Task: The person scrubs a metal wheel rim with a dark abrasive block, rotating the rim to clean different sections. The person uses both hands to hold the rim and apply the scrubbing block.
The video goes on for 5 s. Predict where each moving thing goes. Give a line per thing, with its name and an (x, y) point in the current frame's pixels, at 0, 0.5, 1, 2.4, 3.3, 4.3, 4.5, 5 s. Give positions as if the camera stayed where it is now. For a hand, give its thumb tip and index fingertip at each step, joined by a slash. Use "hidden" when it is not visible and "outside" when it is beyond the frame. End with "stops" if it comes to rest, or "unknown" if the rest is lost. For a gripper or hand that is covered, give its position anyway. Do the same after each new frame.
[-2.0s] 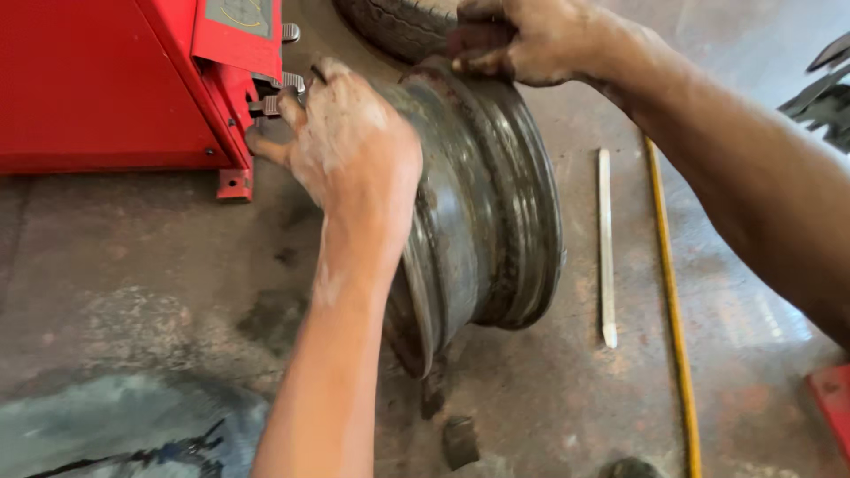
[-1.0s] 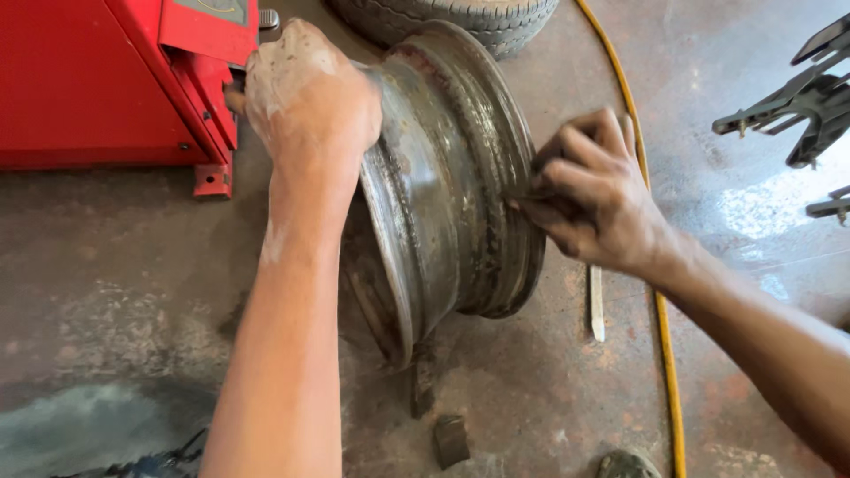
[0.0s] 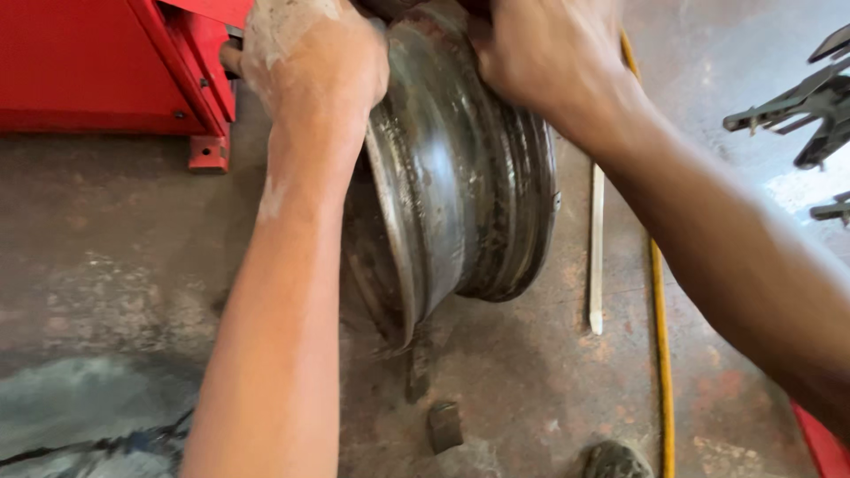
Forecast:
metal wheel rim: (432, 166) (443, 160) (417, 136) (415, 170) (411, 165) (402, 160) (413, 164) (412, 156)
dark reddish-brown abrasive block: (475, 8) (516, 132) (550, 235) (440, 7) (494, 42) (533, 179) (473, 6) (503, 73)
left hand: (333, 12)/(325, 7) outside (410, 158)/(341, 110) (344, 91)/(277, 33) (327, 55)/outside (323, 43)/outside (335, 51)/outside (326, 48)/(271, 4)

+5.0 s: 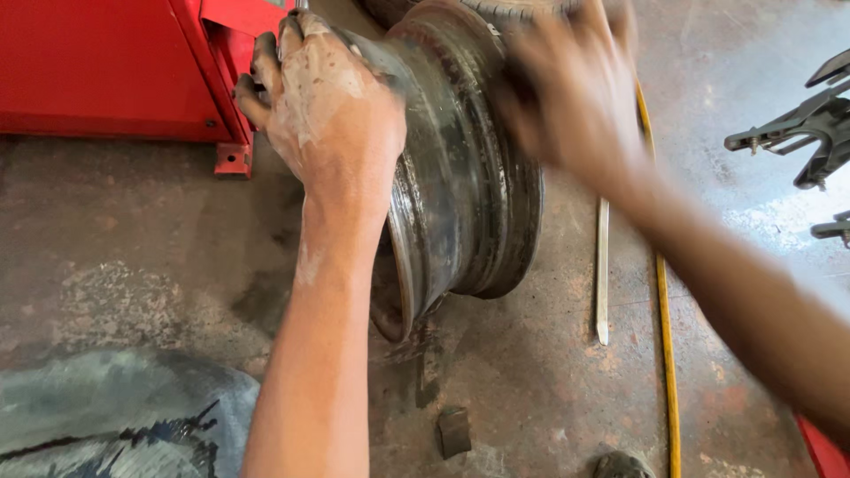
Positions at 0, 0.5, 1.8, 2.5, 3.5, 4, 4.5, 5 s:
metal wheel rim: (428, 162) (429, 168) (430, 165) (431, 162) (413, 156) (432, 192) (432, 171) (432, 169)
dark reddish-brown abrasive block: (518, 86) (534, 220) (495, 143) (460, 67) (592, 142) (516, 124) outside outside
left hand: (351, 56)/(302, 14) (346, 56)/(326, 11) (349, 44)/(326, 30) (346, 43)/(323, 28) (416, 237)/(361, 187) (388, 116)/(287, 48) (350, 54)/(296, 17) (357, 60)/(289, 16)
right hand: (498, 86)/(510, 62) (522, 189)/(526, 181) (500, 173)/(496, 121) (468, 86)/(468, 37) (587, 170)/(587, 146) (506, 127)/(518, 109) (437, 1)/outside (436, 3)/outside

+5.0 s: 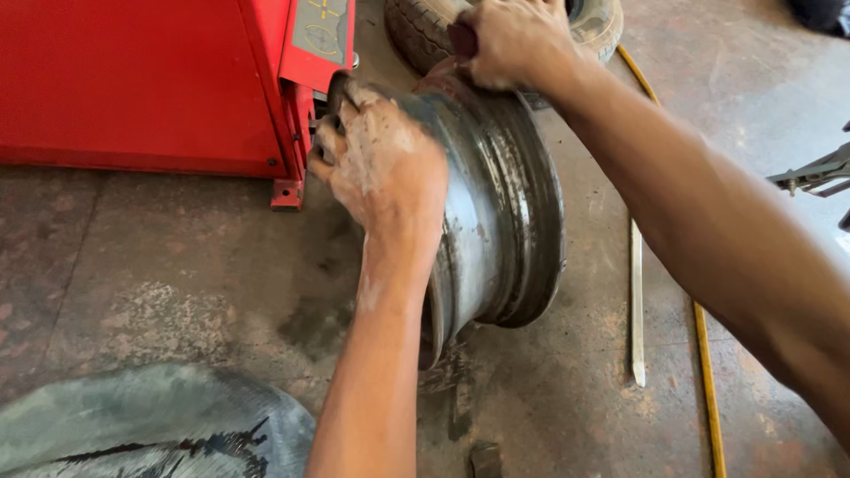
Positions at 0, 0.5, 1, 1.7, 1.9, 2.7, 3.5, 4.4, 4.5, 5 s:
metal wheel rim: (458, 210) (453, 212) (451, 209) (446, 204) (450, 213) (447, 202) (443, 204) (449, 201) (450, 202) (438, 219)
dark reddish-brown abrasive block: (462, 40) (473, 44) (493, 67) (506, 91) (470, 49) (484, 83) (552, 200) (546, 172) (577, 265) (727, 316)
left hand: (396, 114)/(340, 76) (391, 108)/(335, 69) (383, 103)/(336, 66) (384, 114)/(333, 68) (384, 110)/(336, 73) (376, 101)/(339, 70) (383, 106)/(334, 66) (384, 91)/(341, 62) (391, 103)/(347, 73) (386, 113)/(351, 88)
right hand: (466, 63)/(466, 35) (456, 70)/(471, 43) (475, 88)/(474, 65) (493, 106)/(487, 94) (455, 70)/(460, 49) (483, 87)/(482, 72) (519, 195)/(508, 180) (524, 182)/(513, 177) (562, 261)/(549, 241) (712, 332)/(671, 304)

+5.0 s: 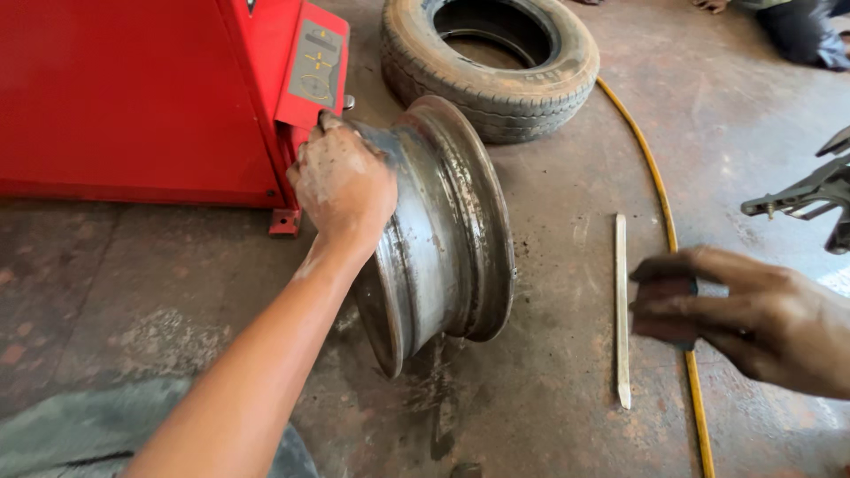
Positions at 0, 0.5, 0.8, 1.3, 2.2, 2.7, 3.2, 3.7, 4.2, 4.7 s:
metal wheel rim: (414, 232) (414, 213) (408, 216) (407, 208) (412, 209) (413, 215) (416, 212) (407, 211) stops
dark reddish-brown abrasive block: (667, 308) (508, 190) (496, 182) (495, 201) (482, 161) (464, 124) (447, 90) (470, 150) (496, 148) (500, 224)
left hand: (363, 143)/(334, 124) (349, 122)/(335, 114) (351, 121)/(331, 110) (344, 124)/(329, 108) (359, 139)/(323, 104) (360, 137)/(326, 106) (359, 138)/(331, 111) (348, 132)/(321, 105) (355, 134)/(329, 109) (355, 140)/(330, 123)
right hand: (656, 325)/(617, 299) (498, 196)/(497, 152) (484, 188)/(493, 164) (482, 170)/(491, 158) (485, 171)/(485, 134) unknown

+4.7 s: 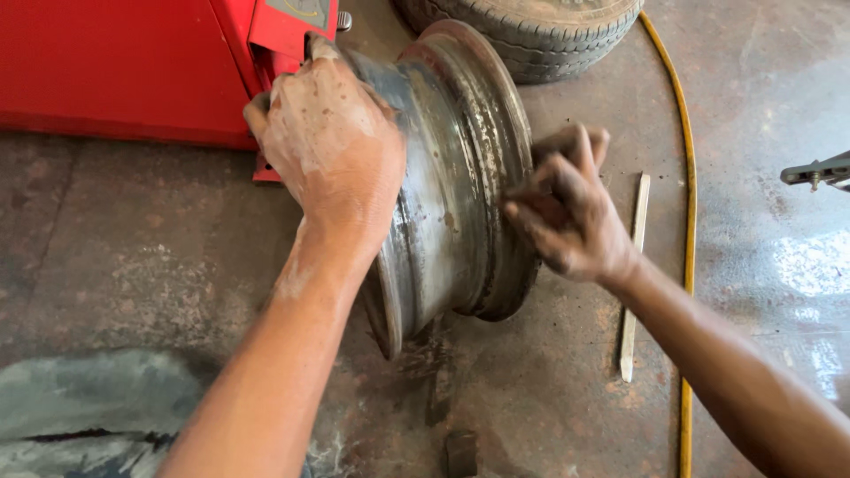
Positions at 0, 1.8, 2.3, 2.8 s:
dark reddish-brown abrasive block: (542, 210) (536, 107) (511, 68) (489, 33)
left hand: (366, 87)/(334, 59) (370, 87)/(299, 38) (371, 98)/(306, 46) (352, 67)/(304, 28)
right hand: (499, 190)/(509, 161) (509, 100)/(523, 75) unknown

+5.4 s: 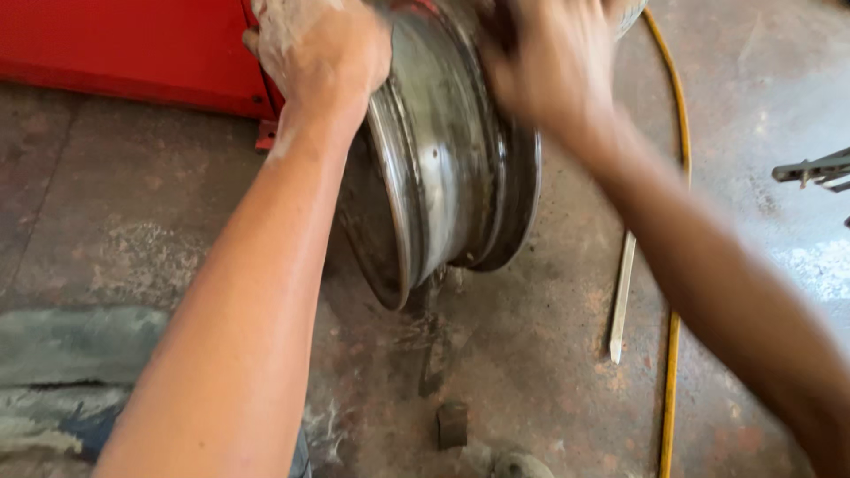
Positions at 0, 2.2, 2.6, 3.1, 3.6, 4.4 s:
dark reddish-brown abrasive block: hidden outside outside (494, 12) (520, 154) (538, 83)
left hand: outside (370, 55)/outside (373, 55)/outside (369, 47)/outside (357, 30)/outside (371, 49)/outside

